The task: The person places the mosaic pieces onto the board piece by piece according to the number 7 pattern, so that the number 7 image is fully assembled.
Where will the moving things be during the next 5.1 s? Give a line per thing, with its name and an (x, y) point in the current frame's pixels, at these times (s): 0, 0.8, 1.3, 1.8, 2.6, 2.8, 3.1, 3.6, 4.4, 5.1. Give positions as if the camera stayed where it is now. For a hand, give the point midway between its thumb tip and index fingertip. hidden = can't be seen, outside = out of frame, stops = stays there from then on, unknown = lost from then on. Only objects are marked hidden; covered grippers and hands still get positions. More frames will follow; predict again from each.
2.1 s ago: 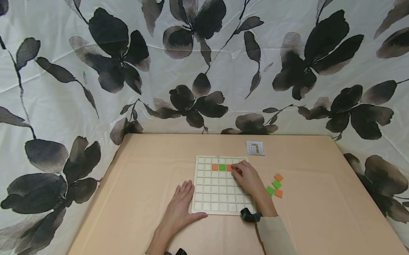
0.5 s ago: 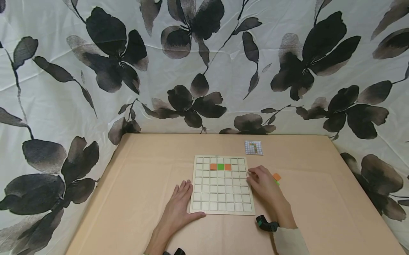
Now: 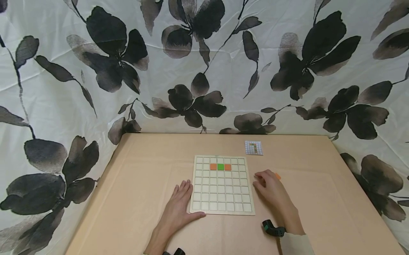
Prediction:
green square mosaic tile: (269, 189) (269, 189) (269, 187) (268, 188) (267, 187) (266, 187) (264, 185) (257, 179) (244, 174) (239, 174)
right hand: (255, 180) (261, 186) (264, 188) (266, 192) (264, 191) (263, 190) (261, 187) (256, 180) (244, 175) (239, 174)

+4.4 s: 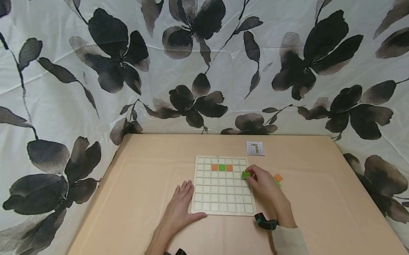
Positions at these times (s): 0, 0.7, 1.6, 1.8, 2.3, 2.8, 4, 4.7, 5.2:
green square mosaic tile: (245, 174) (240, 174) (235, 175) (234, 175) (232, 174) stops
right hand: (246, 176) (240, 175) (235, 176) (234, 176) (232, 175) (231, 174) (230, 179) (237, 176) (247, 171)

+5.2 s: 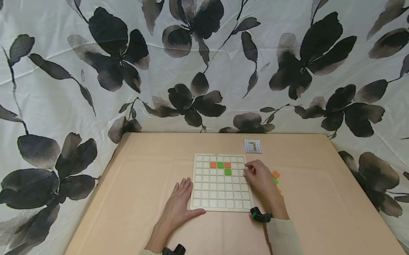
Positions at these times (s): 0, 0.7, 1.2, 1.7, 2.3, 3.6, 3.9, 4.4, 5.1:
orange square mosaic tile: (276, 174) (276, 174) (276, 174) (276, 174) (276, 174) (277, 172) (277, 171) (271, 169) (264, 167)
right hand: (244, 170) (255, 168) (262, 170) (268, 172) (273, 173) (275, 174) (274, 172) (270, 169) (263, 169)

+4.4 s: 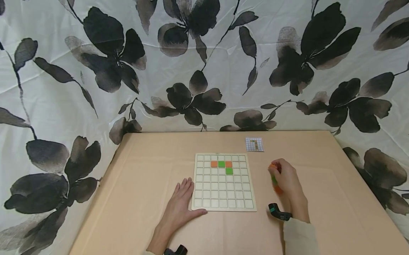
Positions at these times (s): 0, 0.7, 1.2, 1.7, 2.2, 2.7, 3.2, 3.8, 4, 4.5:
orange square mosaic tile: (273, 167) (265, 166) (261, 166) (255, 169) (250, 170) (245, 172) (240, 173) (233, 177) (231, 178) (229, 179)
right hand: (272, 167) (265, 167) (261, 168) (256, 169) (250, 170) (245, 171) (239, 174) (233, 177) (231, 178) (229, 180)

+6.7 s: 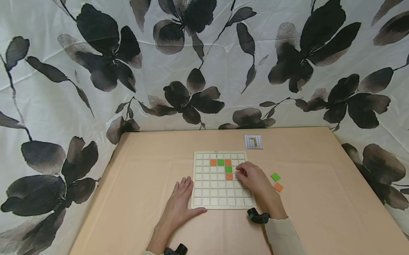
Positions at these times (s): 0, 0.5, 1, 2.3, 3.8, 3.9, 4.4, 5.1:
right hand: (235, 174) (240, 172) (244, 172) (260, 171) (273, 174) stops

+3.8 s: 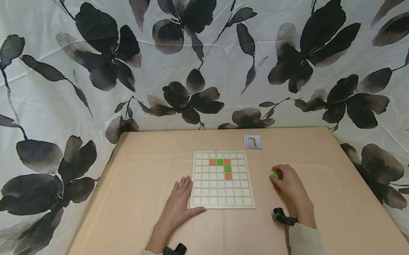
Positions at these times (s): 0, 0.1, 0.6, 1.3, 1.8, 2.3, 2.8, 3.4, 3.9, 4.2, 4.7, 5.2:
green square mosaic tile: (275, 175) (275, 175) (274, 175) (274, 175) (270, 172) (265, 171) (259, 172) (252, 174) (246, 175) (244, 176) (238, 178) (234, 180)
right hand: (272, 174) (273, 174) (273, 177) (272, 176) (268, 174) (263, 172) (257, 173) (251, 174) (246, 177) (244, 177) (238, 179) (233, 182)

